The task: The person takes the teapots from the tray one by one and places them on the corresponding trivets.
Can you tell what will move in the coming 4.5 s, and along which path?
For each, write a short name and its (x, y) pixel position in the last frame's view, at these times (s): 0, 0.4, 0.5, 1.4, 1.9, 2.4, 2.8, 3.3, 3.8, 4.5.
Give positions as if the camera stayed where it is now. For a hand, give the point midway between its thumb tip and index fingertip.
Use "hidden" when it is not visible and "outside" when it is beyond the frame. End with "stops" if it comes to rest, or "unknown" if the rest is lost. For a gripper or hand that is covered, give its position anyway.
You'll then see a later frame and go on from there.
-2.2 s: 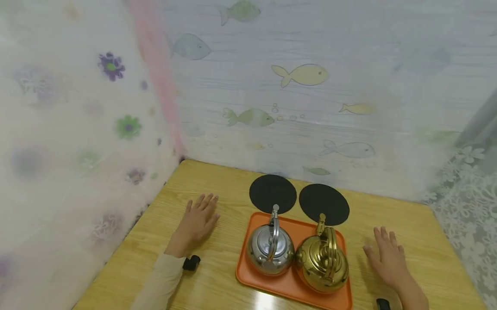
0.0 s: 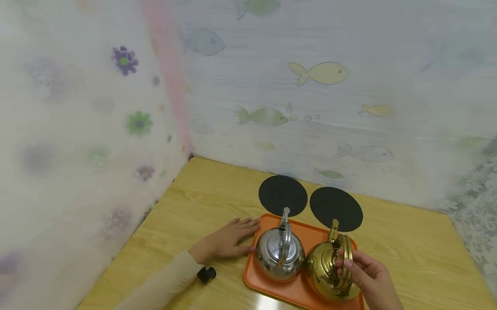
gold teapot: (332, 270) (332, 269) (332, 269) (331, 268) (332, 267) (332, 264) (334, 259) (335, 252) (338, 244) (340, 233)
right hand: (342, 256) (344, 255) (344, 255) (346, 255) (350, 254) (350, 249) (351, 244) (352, 239) (353, 230) (356, 220)

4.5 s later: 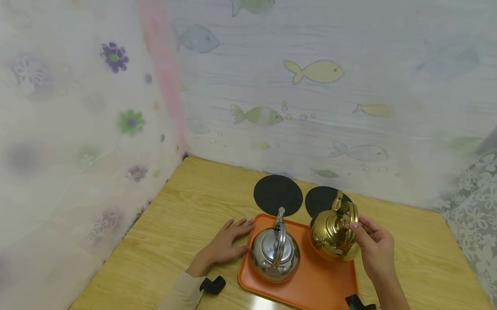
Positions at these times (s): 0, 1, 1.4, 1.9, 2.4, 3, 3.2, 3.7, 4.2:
gold teapot: (335, 233) (337, 224) (336, 221) (336, 217) (336, 211) (336, 207) stops
right hand: (351, 220) (350, 208) (348, 204) (347, 201) (345, 193) (346, 188) (347, 187) (344, 186) (344, 183)

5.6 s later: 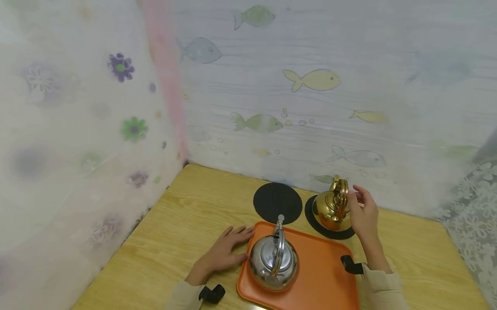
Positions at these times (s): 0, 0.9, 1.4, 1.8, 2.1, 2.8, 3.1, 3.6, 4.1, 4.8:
right hand: (347, 188) (300, 227) (288, 241) (282, 246) (280, 244) (276, 245) (272, 244) stops

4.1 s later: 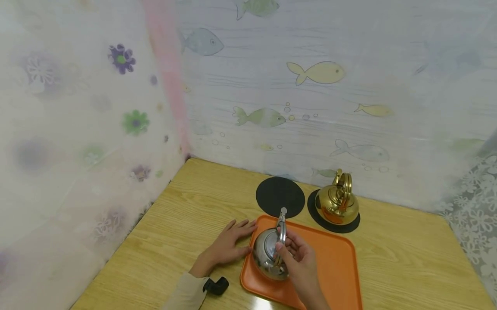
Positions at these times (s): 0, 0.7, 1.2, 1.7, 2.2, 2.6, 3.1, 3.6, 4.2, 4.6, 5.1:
silver teapot: (275, 253) (275, 252) (276, 251) (279, 246) (281, 237) (283, 229) (284, 219) (285, 210) (286, 203) (285, 199) (285, 198)
right hand: (275, 236) (273, 236) (276, 237) (279, 232) (281, 224) (283, 218) (284, 210) (286, 200) (287, 192) (286, 188) (287, 184)

